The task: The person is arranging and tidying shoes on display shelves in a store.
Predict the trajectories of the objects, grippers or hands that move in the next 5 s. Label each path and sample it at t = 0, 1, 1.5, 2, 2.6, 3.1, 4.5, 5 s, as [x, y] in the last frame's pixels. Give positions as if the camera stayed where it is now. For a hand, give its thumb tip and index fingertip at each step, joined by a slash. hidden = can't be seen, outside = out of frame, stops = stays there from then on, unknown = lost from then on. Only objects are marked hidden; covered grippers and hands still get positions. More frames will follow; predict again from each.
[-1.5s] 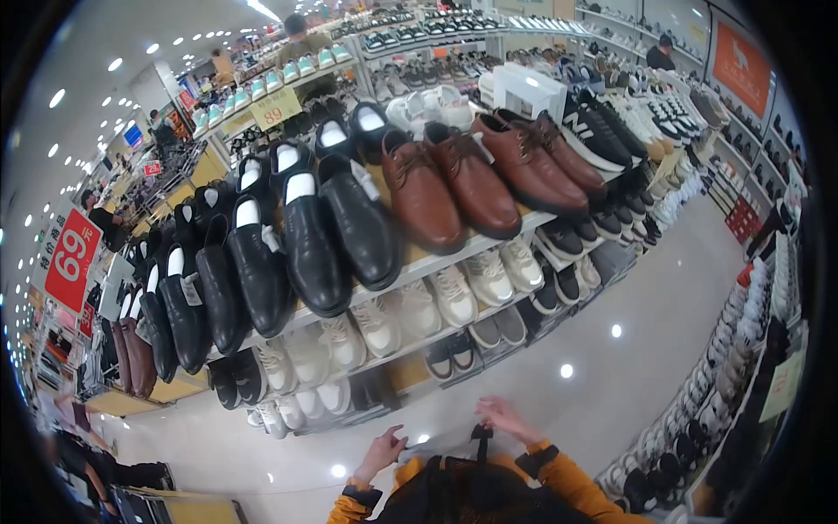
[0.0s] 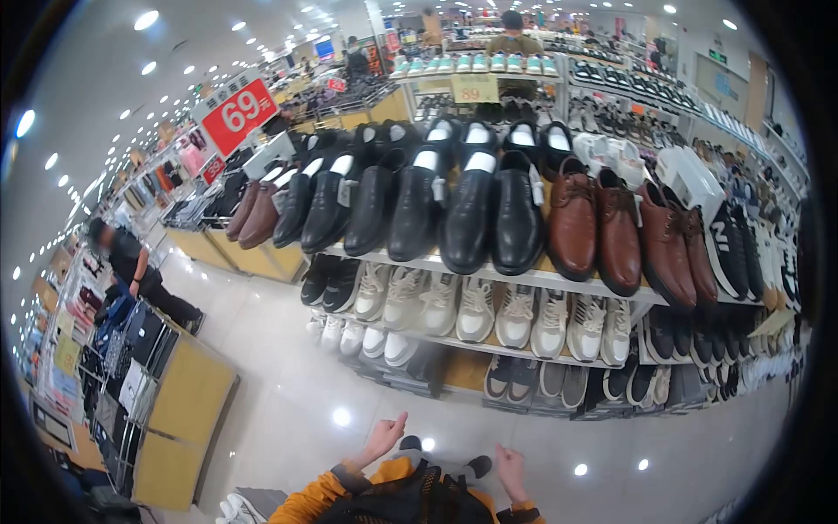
black sneaker with white sole: [316, 279] [316, 279] [316, 279] [316, 279] [316, 279] [316, 279] [298, 284] [283, 333]
left hand: [405, 414]/[400, 437] [271, 391]/[277, 394] [288, 358]/[295, 361] [304, 354]/[311, 355] [295, 348]/[301, 348] [293, 309]/[294, 304] [287, 301]/[290, 302] [255, 353]/[263, 347]
right hand: [498, 445]/[503, 463] [341, 419]/[352, 423] [344, 423]/[364, 420] [389, 410]/[407, 398] [383, 394]/[398, 381] [339, 391]/[360, 383] [341, 378]/[363, 369] [317, 302]/[325, 304]

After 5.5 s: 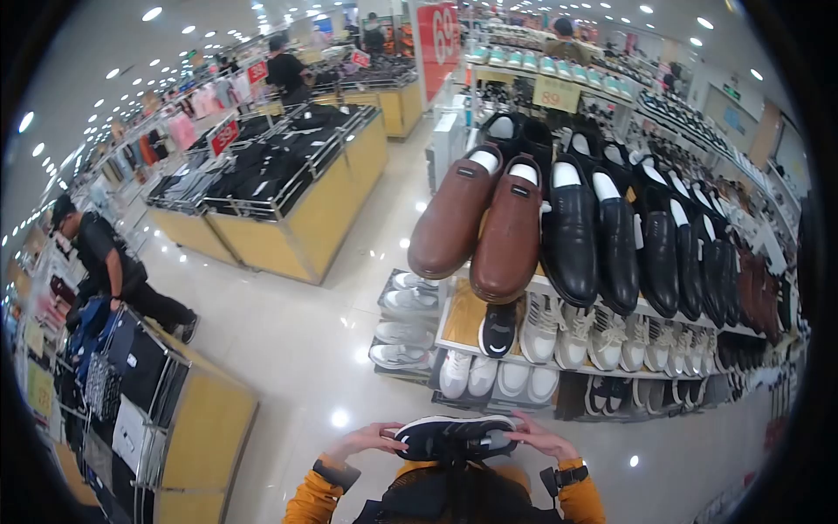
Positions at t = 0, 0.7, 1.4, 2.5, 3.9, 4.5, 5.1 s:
black sneaker with white sole: [456, 439] [465, 360] [464, 313] [467, 323] stops
beige striped sneaker: [540, 329] [540, 329] [540, 329] [540, 329] [528, 428] [550, 358] [538, 336]
left hand: [406, 448]/[409, 430] [394, 386]/[401, 385] [380, 414]/[389, 415] [546, 370]/[543, 360] [490, 441]/[487, 418] [438, 432]/[429, 431] [415, 431]/[420, 449]
right hand: [505, 435]/[513, 413] [484, 401]/[474, 403] [454, 345]/[462, 311] [618, 445]/[605, 444] [570, 424]/[565, 402] [552, 396]/[540, 399] [531, 370]/[535, 368]

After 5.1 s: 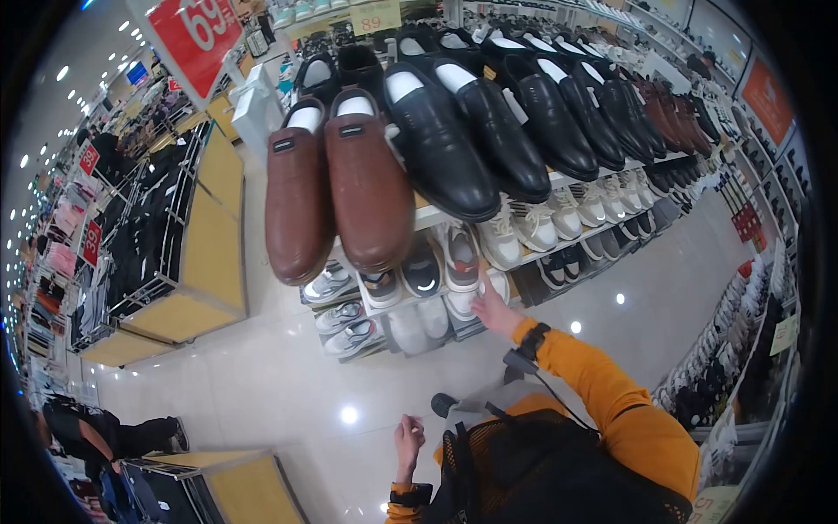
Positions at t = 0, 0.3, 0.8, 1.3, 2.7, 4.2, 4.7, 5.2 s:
beige striped sneaker: [533, 225] [533, 225] [533, 225] [533, 225] [555, 224] [627, 256] [635, 234] [627, 209]
beige striped sneaker: [563, 214] [563, 214] [563, 214] [563, 214] [563, 214] [563, 214] [569, 213] [551, 229]
left hand: [404, 414]/[421, 427] [461, 395]/[473, 394] [578, 278]/[573, 292] [571, 236]/[554, 232] [570, 218]/[535, 229] [578, 231]/[546, 226] [587, 228]/[561, 220] [568, 256]/[543, 250]
right hand: [471, 291]/[474, 285] [540, 318]/[537, 319] [612, 302]/[614, 315] [626, 283]/[623, 287] [616, 253]/[605, 261] [655, 276]/[645, 265] [655, 263]/[649, 251] [630, 235]/[627, 224]

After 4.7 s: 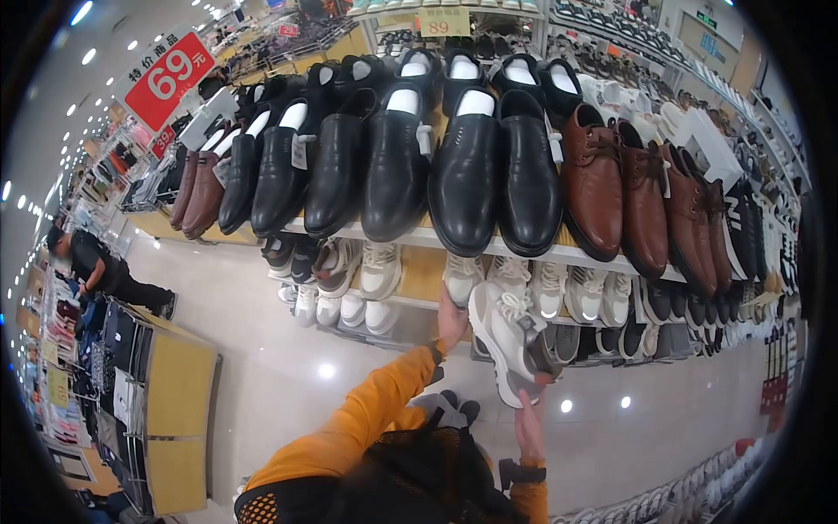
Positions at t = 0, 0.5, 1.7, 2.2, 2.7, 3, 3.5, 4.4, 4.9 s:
beige striped sneaker: [508, 341] [495, 305] [471, 290] [487, 283] stops
beige striped sneaker: [462, 276] [425, 283] [429, 288] [443, 277] stops
beige striped sneaker: [547, 288] [547, 288] [547, 288] [547, 288] [547, 288] [547, 288] [552, 285] [608, 385] [622, 393]
left hand: [475, 303]/[444, 279] [426, 318]/[404, 298] [443, 306]/[422, 289] [494, 301]/[465, 282] [496, 331]/[473, 325] [559, 327]/[540, 313] [571, 309]/[539, 291] [592, 427]/[575, 393] [604, 404]/[621, 366]
right hand: [519, 393]/[538, 374] [488, 337]/[515, 324] [457, 310]/[484, 291] [542, 346]/[542, 329] [577, 393]/[572, 386] [614, 405]/[606, 401] [646, 437]/[637, 435] [676, 360]/[646, 364] [673, 377]/[644, 386]

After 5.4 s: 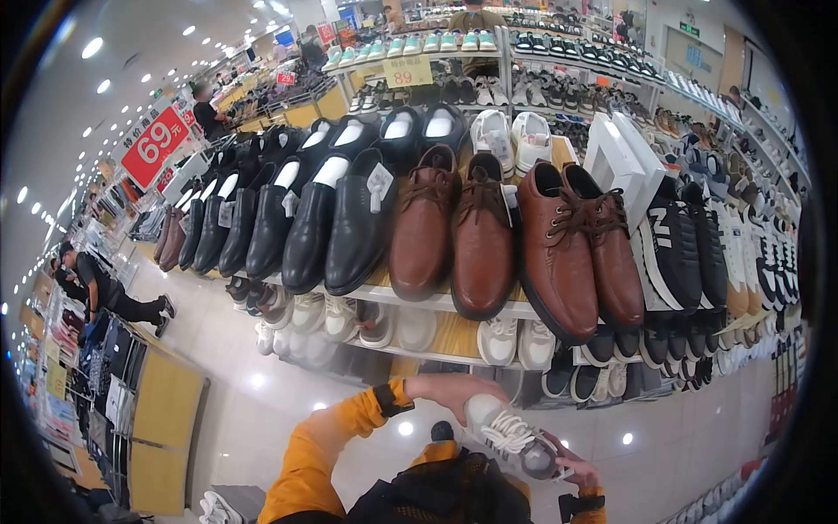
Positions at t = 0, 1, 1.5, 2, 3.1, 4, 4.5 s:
beige striped sneaker: [513, 440] [551, 484] [547, 470] [545, 440] [491, 346] [496, 332] [496, 332]
beige striped sneaker: [498, 339] [500, 338] [493, 359] [455, 389] [454, 340] [459, 331] [459, 331]
left hand: [466, 426]/[507, 401] [511, 328]/[503, 316] [491, 356]/[488, 335] [441, 367]/[439, 354] [458, 318]/[454, 306] [494, 421]/[490, 407] [577, 461]/[575, 448]
right hand: [559, 459]/[542, 436] [575, 514]/[566, 503] [576, 498]/[563, 491] [580, 468]/[563, 464] [480, 365]/[499, 343] [552, 427]/[539, 427] [622, 487]/[609, 485]

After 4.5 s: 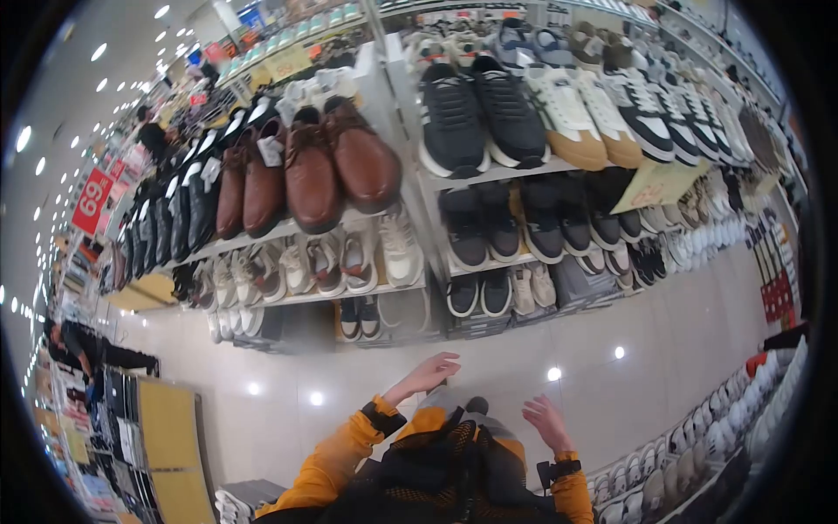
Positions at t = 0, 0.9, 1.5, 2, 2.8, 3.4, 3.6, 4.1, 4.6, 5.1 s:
dark gray sneaker: [465, 231] [436, 247] [429, 242] [504, 288] [482, 264] [465, 234] [456, 241] [456, 244] hidden hidden
left hand: [456, 369]/[458, 357] [463, 231]/[457, 222] [458, 222]/[453, 222] [488, 261]/[476, 260] [473, 263]/[468, 251] [448, 207]/[442, 201] [450, 211]/[446, 205] [456, 214]/[455, 211] [525, 227]/[520, 221] [531, 223]/[527, 217]
right hand: [546, 399]/[534, 399] [544, 315]/[535, 318] [587, 307]/[576, 311] [575, 303]/[561, 313] [513, 276]/[501, 283] [514, 265]/[506, 268] [496, 252]/[506, 226] [488, 245]/[507, 216] [536, 284]/[545, 260] [618, 301]/[619, 291]

